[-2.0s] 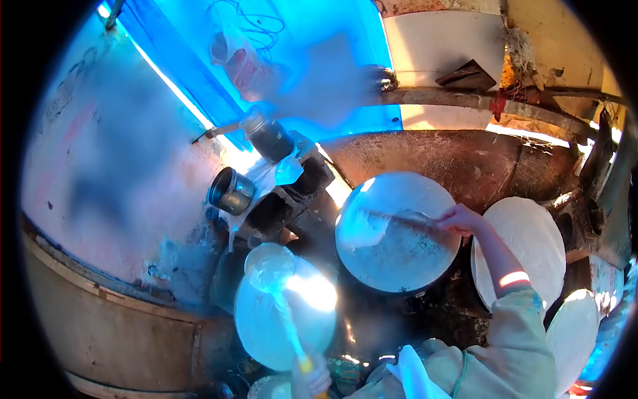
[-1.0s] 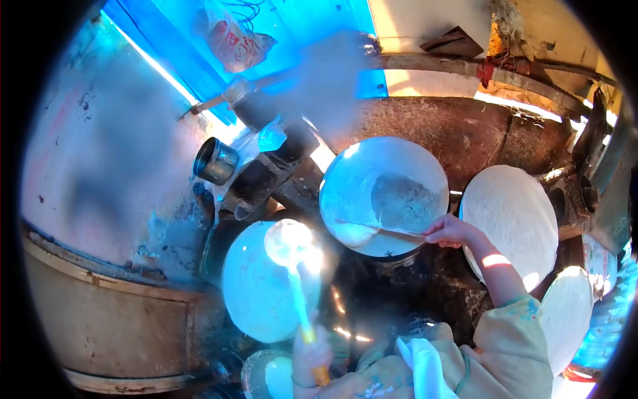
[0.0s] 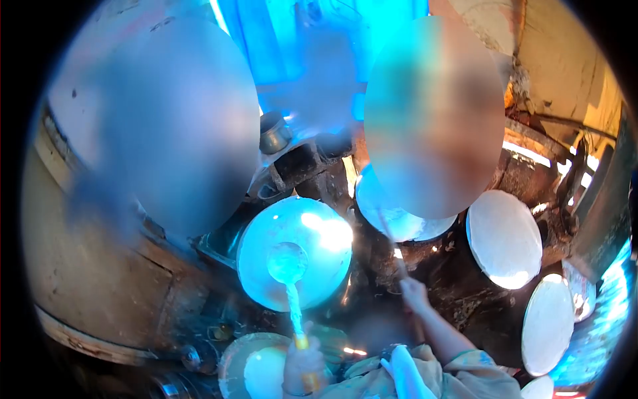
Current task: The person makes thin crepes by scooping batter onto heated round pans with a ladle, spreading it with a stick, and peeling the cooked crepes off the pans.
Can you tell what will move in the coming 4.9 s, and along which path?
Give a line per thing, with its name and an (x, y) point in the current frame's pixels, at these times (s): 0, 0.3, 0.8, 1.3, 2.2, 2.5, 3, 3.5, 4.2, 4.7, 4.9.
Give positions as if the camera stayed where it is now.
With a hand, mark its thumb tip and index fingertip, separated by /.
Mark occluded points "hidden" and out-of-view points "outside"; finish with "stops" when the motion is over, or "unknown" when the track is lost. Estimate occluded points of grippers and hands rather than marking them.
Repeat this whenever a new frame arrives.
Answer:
yellow-handled ladle: (294, 307) (306, 294) (322, 274) (338, 269) (353, 254) (393, 203) (381, 210) (361, 241) (289, 288) (312, 268) (369, 218)
flat wooden spreading stick: (401, 264) (408, 262) (448, 255) (425, 239) (451, 229) (427, 236) (420, 215) (439, 201) (453, 234) (432, 249) (425, 270)
left hand: (309, 350)/(310, 322) (317, 336)/(320, 310) (328, 318)/(334, 293) (341, 307)/(348, 285) (351, 307)/(357, 279) (402, 242)/(400, 225) (396, 227)/(400, 223) (360, 269)/(370, 256) (292, 319)/(301, 305) (315, 299)/(326, 288) (374, 246)/(379, 240)
right hand: (402, 277)/(398, 279) (417, 274)/(413, 275) (450, 273)/(448, 271) (426, 243)/(427, 237) (447, 219)/(444, 221) (442, 253)/(442, 259) (427, 242)/(423, 234) (440, 203)/(440, 201) (453, 260)/(456, 252) (430, 262)/(431, 258) (424, 259)/(421, 254)

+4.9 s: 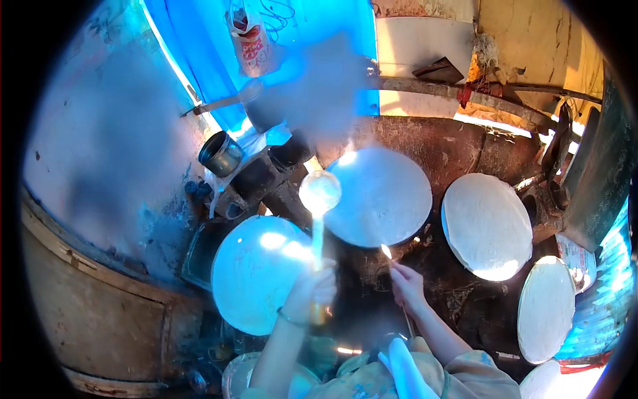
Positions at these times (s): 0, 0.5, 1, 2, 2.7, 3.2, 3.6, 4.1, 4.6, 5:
yellow-handled ladle: (318, 239) (352, 186) (318, 175) (312, 220) (253, 229) (206, 348) (202, 380) outside (226, 362) (298, 326)
flat wooden spreading stick: (396, 279) (423, 244) (397, 219) (365, 220) (340, 205) (362, 238) (225, 309) (196, 317) (251, 274) (424, 331)
thin round crepe: (261, 273) (261, 273) (261, 273) (261, 273) (261, 273) (261, 273) (261, 273) (255, 280) (294, 285) (429, 368)
left hand: (327, 269)/(333, 262) (360, 212)/(366, 208) (326, 195)/(327, 190) (326, 229)/(323, 233) (263, 255)/(270, 240) (221, 358)/(219, 349) (218, 388)/(212, 382) outside (247, 375)/(243, 369) (303, 348)/(309, 342)
right hand: (393, 269)/(390, 263) (416, 222)/(410, 221) (401, 223)/(397, 220) (369, 215)/(365, 217) (362, 208)/(353, 201) (365, 238)/(365, 233) (261, 333)/(266, 318) (235, 317)/(233, 315) (329, 310)/(325, 305) (460, 360)/(462, 357)

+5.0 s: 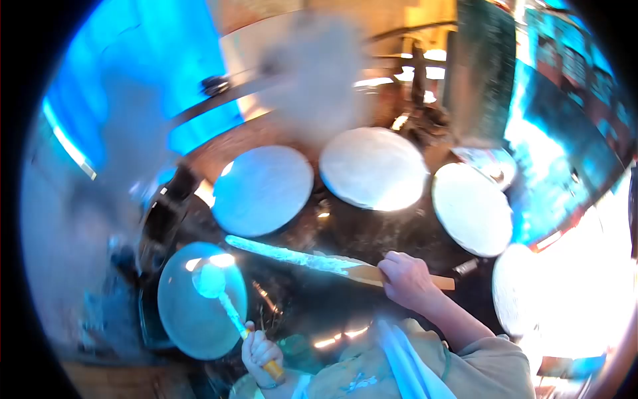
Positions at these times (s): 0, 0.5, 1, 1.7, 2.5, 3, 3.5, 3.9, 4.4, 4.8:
yellow-handled ladle: (231, 312) (388, 263) (502, 263) (376, 330) outside outside outside outside (330, 398) outside
flat wooden spreading stick: (334, 264) (559, 275) outside (529, 373) (336, 254) (316, 245) (334, 261) (331, 332) (316, 375) outside
thin round crepe: (369, 298) (517, 278) (522, 362) (520, 366) hidden hidden hidden hidden hidden hidden
left hand: (247, 332)/(247, 322) (377, 283)/(397, 279) (492, 270)/(505, 269) (375, 345)/(391, 335) outside outside outside outside (354, 398)/(354, 395) outside
right hand: (388, 274)/(386, 270) (542, 301)/(540, 304) (515, 396)/(513, 397) (527, 364)/(523, 366) (347, 256)/(348, 252) (323, 246)/(321, 246) (341, 266)/(341, 262) (351, 334)/(345, 332) (344, 367)/(331, 364) (339, 389)/(333, 392)

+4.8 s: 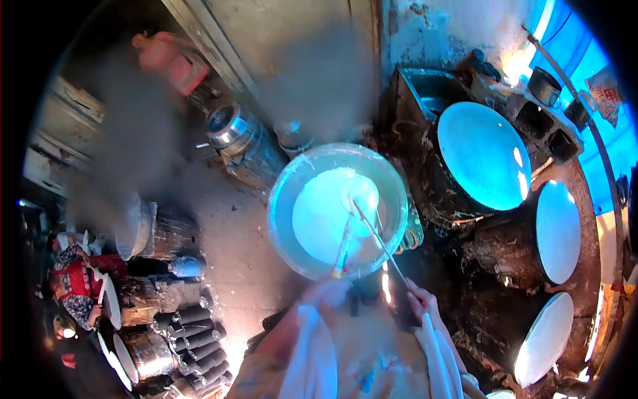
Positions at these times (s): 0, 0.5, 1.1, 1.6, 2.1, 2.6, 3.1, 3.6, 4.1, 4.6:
yellow-handled ladle: (348, 231) (291, 205) (307, 193) (505, 153) (518, 166) (507, 145) (485, 121) (440, 130) (381, 133) (391, 121)
flat wooden spreading stick: (385, 249) (358, 193) (366, 207) (497, 195) (506, 211) (504, 207) (505, 184) (495, 159) (504, 161) (496, 148)
left hand: (343, 279)/(348, 269) (286, 229)/(295, 220) (301, 223)/(314, 215) (497, 179)/(498, 178) (508, 181)/(512, 165) (492, 154)/(501, 147) (472, 138)/(478, 126) (431, 156)/(432, 136) (386, 176)/(384, 154) (390, 165)/(391, 146)
right hand: (408, 290)/(404, 281) (374, 251)/(375, 231) (373, 248)/(374, 237) (479, 228)/(489, 220) (501, 220)/(504, 216) (504, 201)/(504, 199) (506, 179)/(504, 178) (494, 165)/(494, 164) (516, 175)/(513, 174) (511, 172)/(509, 170)

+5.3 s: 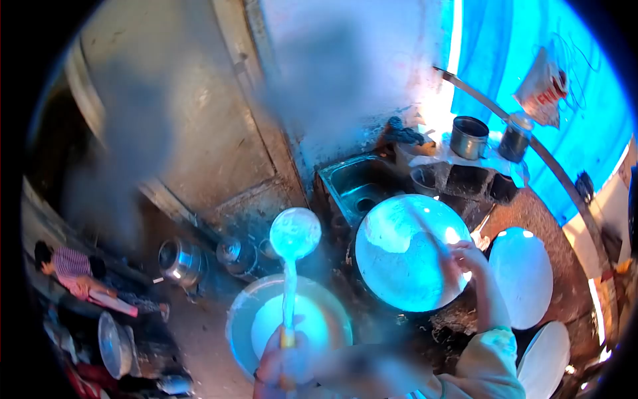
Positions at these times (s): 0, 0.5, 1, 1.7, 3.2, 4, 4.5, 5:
yellow-handled ladle: (290, 289) (296, 296) (311, 299) (271, 342) (291, 341) (305, 332) (304, 331) (321, 309)
flat wooden spreading stick: (437, 242) (407, 264) (414, 278) (355, 273) (407, 330) (428, 301) (444, 306) (437, 284)
left hand: (296, 350)/(300, 318) (301, 352)/(305, 320) (316, 351)/(319, 322) (272, 383)/(281, 355) (284, 371)/(300, 352) (298, 358)/(313, 342) (295, 359)/(311, 341) (305, 350)/(322, 325)
right hand: (450, 256)/(447, 252) (444, 269)/(440, 268) (450, 283)/(442, 279) (351, 300)/(350, 293) (414, 358)/(418, 347) (431, 315)/(433, 305) (444, 305)/(443, 300) (444, 302)/(441, 301)

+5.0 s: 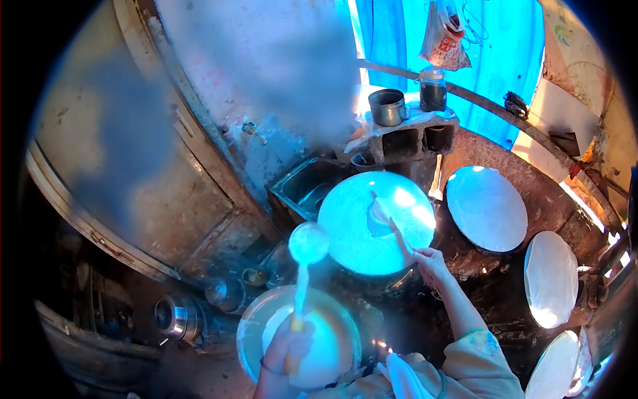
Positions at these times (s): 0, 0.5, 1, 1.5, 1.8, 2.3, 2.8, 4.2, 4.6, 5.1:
yellow-handled ladle: (301, 291) (356, 240) (366, 268) (328, 262) (315, 288) (279, 331) (285, 340) (472, 277) (497, 294) (509, 315)
flat wooden spreading stick: (403, 239) (392, 255) (390, 272) (389, 231) (389, 258) (340, 279) (404, 283) (508, 276) (513, 354) (564, 335)
left hand: (302, 332)/(309, 307) (365, 276)/(365, 255) (389, 283)/(382, 283) (345, 285)/(351, 277) (315, 307)/(319, 307) (282, 344)/(287, 343) (290, 353)/(294, 353) (462, 293)/(473, 292) (484, 304)/(496, 310) (498, 327)/(508, 329)
right hand: (416, 251)/(413, 253) (413, 275)/(410, 275) (403, 290)/(398, 289) (395, 283)/(394, 272) (414, 280)/(414, 269) (361, 296)/(361, 288) (402, 313)/(407, 304) (508, 300)/(504, 297) (492, 375)/(492, 374) (550, 355)/(550, 362)

